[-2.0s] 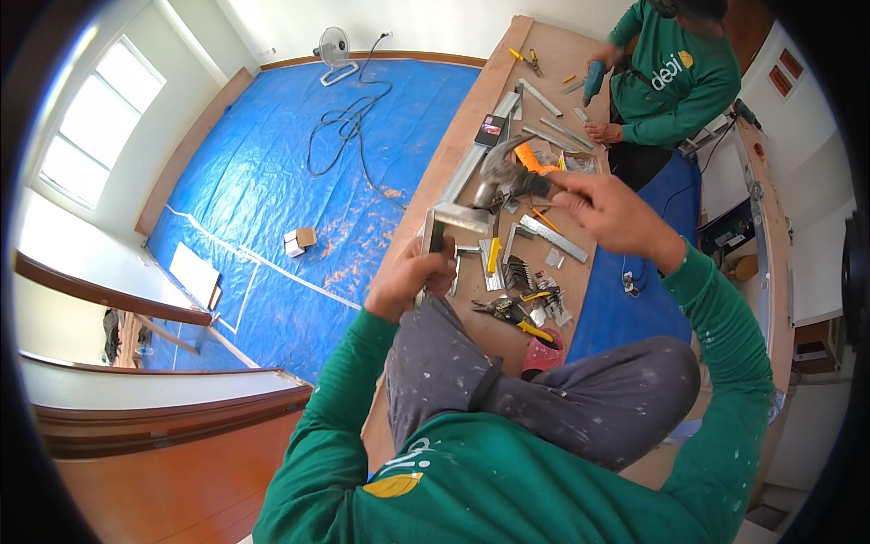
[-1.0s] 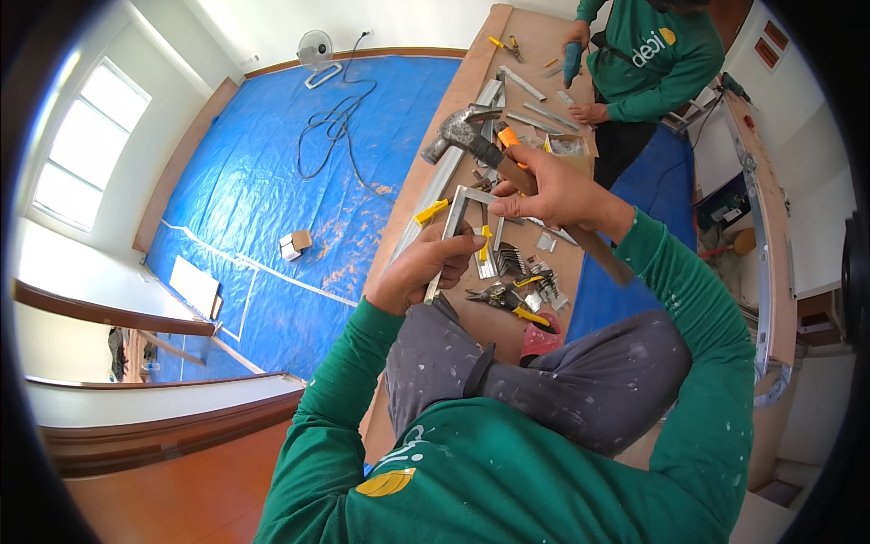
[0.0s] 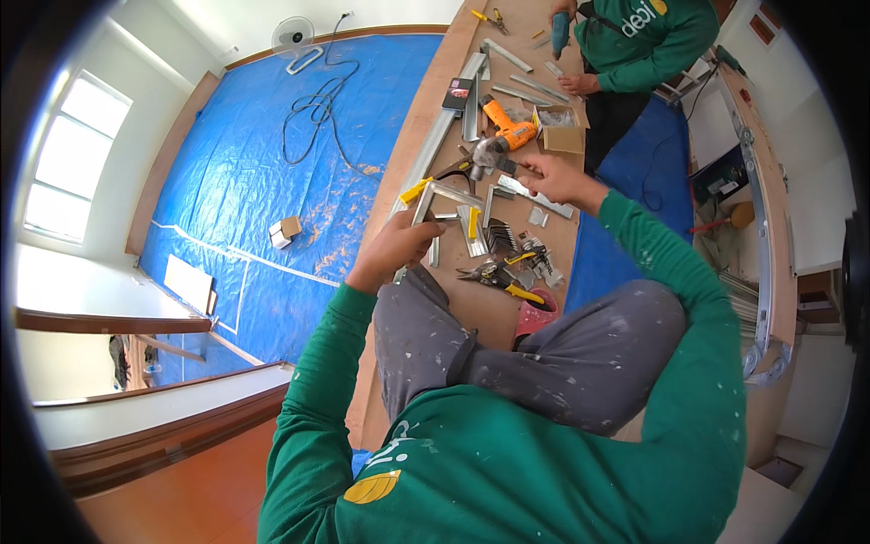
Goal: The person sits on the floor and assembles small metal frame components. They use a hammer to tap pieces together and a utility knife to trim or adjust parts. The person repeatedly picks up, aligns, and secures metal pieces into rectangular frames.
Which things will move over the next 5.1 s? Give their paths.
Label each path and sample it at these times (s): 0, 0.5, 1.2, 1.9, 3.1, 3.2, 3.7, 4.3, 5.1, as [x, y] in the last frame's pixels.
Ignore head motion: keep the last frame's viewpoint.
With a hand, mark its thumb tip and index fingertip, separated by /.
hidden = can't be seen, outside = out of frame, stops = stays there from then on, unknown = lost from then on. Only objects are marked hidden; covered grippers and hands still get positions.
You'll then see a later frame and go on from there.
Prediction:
claw hammer with wooden handle: [522, 171] [522, 209] [529, 232] stops
L-shaped metal frame piece: [428, 199] [436, 193] [413, 162] [427, 175] [435, 192] [438, 189] [437, 195] [443, 213] [440, 151]
left hand: [443, 228]/[431, 238] [450, 222]/[442, 224] [430, 198]/[418, 195] [431, 200]/[410, 193] [419, 221]/[407, 208] [426, 216]/[411, 202] [450, 211]/[430, 232] [461, 243]/[445, 252] [463, 186]/[455, 202]
right hand: [517, 183]/[517, 175] [525, 216]/[522, 198] [496, 166]/[489, 149] [424, 177]/[423, 159] [442, 203]/[442, 185] [441, 203]/[436, 182] [432, 150]/[419, 196] [419, 176]/[427, 218] [468, 148]/[457, 116]

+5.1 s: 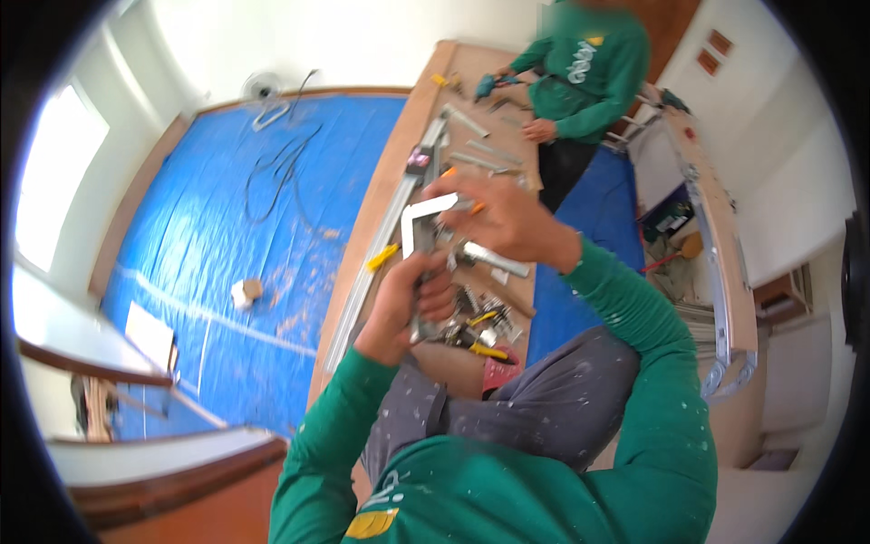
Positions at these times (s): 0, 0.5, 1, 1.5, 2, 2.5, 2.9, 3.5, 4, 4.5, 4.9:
L-shaped metal frame piece: [413, 224] [413, 229] [423, 244] [432, 234] [431, 231] [411, 248] [421, 284] [363, 248] [373, 198] [399, 171] [399, 178]
left hand: [434, 256]/[426, 272] [441, 255]/[441, 269] [425, 263]/[429, 275] [430, 254]/[436, 265] [435, 248]/[450, 256] [420, 259]/[449, 254] [415, 281]/[448, 280] [394, 258]/[397, 239] [404, 190]/[395, 206] [339, 196]/[318, 154] [342, 209]/[325, 177]
right hand: [440, 223]/[429, 191] [425, 200]/[436, 188] [404, 206]/[428, 194] [407, 201]/[425, 195] [416, 199]/[432, 193] [388, 209]/[392, 201] [336, 238]/[391, 250] [408, 211]/[401, 224] [394, 270]/[392, 250] [401, 239]/[400, 228] [408, 245]/[409, 233]

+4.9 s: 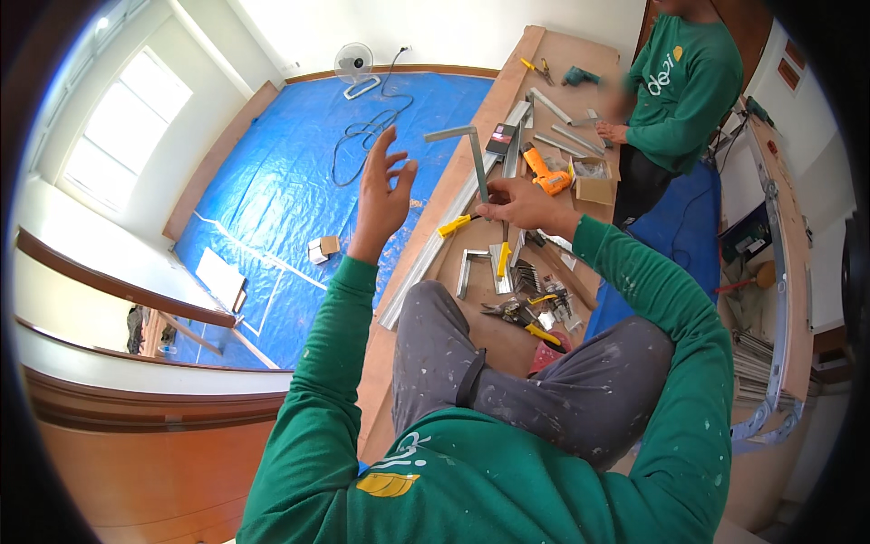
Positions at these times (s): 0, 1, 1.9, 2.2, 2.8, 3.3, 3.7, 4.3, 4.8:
L-shaped metal frame piece: [476, 147] [520, 244] [517, 284] [520, 286] [525, 290] stops
left hand: [416, 167]/[403, 136] [449, 272]/[444, 274] stops
right hand: [477, 210]/[481, 201] [541, 276]/[552, 274] [550, 302]/[557, 293] [552, 304]/[562, 295] [555, 307]/[570, 299] stops

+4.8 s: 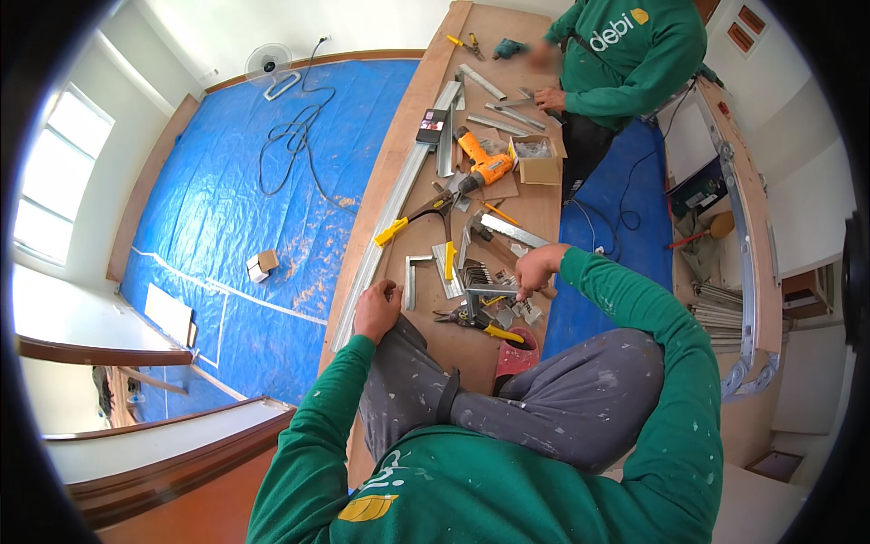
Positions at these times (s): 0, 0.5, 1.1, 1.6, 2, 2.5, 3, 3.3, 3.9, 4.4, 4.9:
L-shaped metal frame piece: [484, 290] [483, 291] [511, 138] [546, 110] [558, 121] [552, 128] [554, 130] [554, 131] [557, 109] stops
straight metal channel piece: hidden hidden [542, 199] [542, 199] [542, 199] [542, 199] [542, 199] [542, 199] [542, 199] [524, 194] [476, 193]
right hand: [517, 303]/[532, 294] [518, 303]/[529, 295] [526, 179]/[527, 188] [544, 148]/[545, 161] [550, 154]/[553, 167] [551, 158]/[554, 174] [550, 162]/[553, 176] [549, 162]/[550, 174] [550, 176]/[552, 169] [535, 227]/[532, 217] [500, 234]/[513, 219]

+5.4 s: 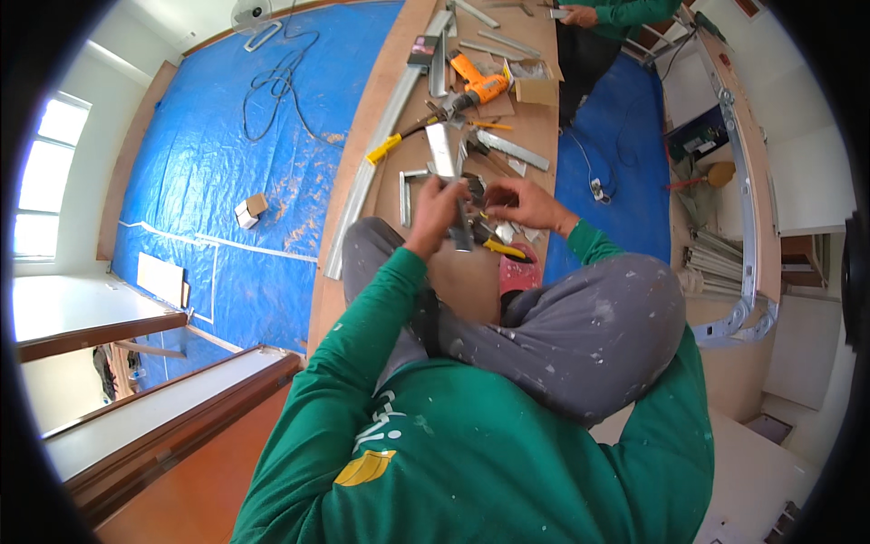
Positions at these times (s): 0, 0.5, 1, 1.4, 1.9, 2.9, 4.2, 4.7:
straight metal channel piece: [449, 180] [428, 191] [427, 147] [368, 167] [343, 208] [338, 235] [344, 241] [340, 233]
yellow-handled tin snips: [489, 239] [489, 239] [488, 226] [506, 156] [454, 191] [446, 210] [454, 211] [455, 203]
left hand: [461, 180]/[459, 184] [437, 214]/[428, 220] [432, 172]/[428, 163] [392, 176]/[395, 163] [388, 211]/[377, 191] [403, 235]/[389, 196] [407, 239]/[388, 217] [408, 231]/[391, 216]
right hand: [489, 213]/[490, 195] [495, 256]/[491, 224] [499, 237]/[493, 211] [531, 186]/[509, 151] [524, 207]/[473, 166] [518, 222]/[466, 188] [495, 227]/[486, 202] [488, 218]/[486, 194]

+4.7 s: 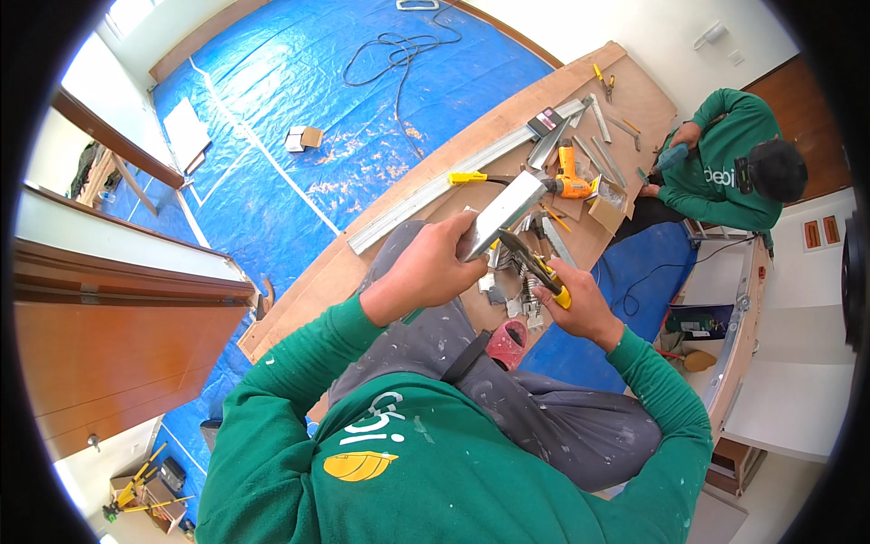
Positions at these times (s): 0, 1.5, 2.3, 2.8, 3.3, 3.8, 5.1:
straight metal channel piece: [481, 234] [491, 219] [487, 224] [464, 238] [448, 240] [448, 258] [472, 237]
yellow-handled tin snips: [536, 267] [542, 257] [543, 254] [517, 262] [510, 260] [507, 275] [509, 280]
left hand: [480, 261]/[471, 240] [482, 240]/[471, 230] [490, 246]/[485, 235] [487, 260]/[478, 244] [518, 295]/[494, 273] [549, 312]/[538, 291] [539, 318]/[531, 316]
right hand: [535, 291]/[544, 272] [540, 287]/[554, 278] [539, 294]/[555, 280] [522, 295]/[536, 284] [517, 289]/[528, 278] [520, 305]/[521, 291] [495, 302]/[504, 305]

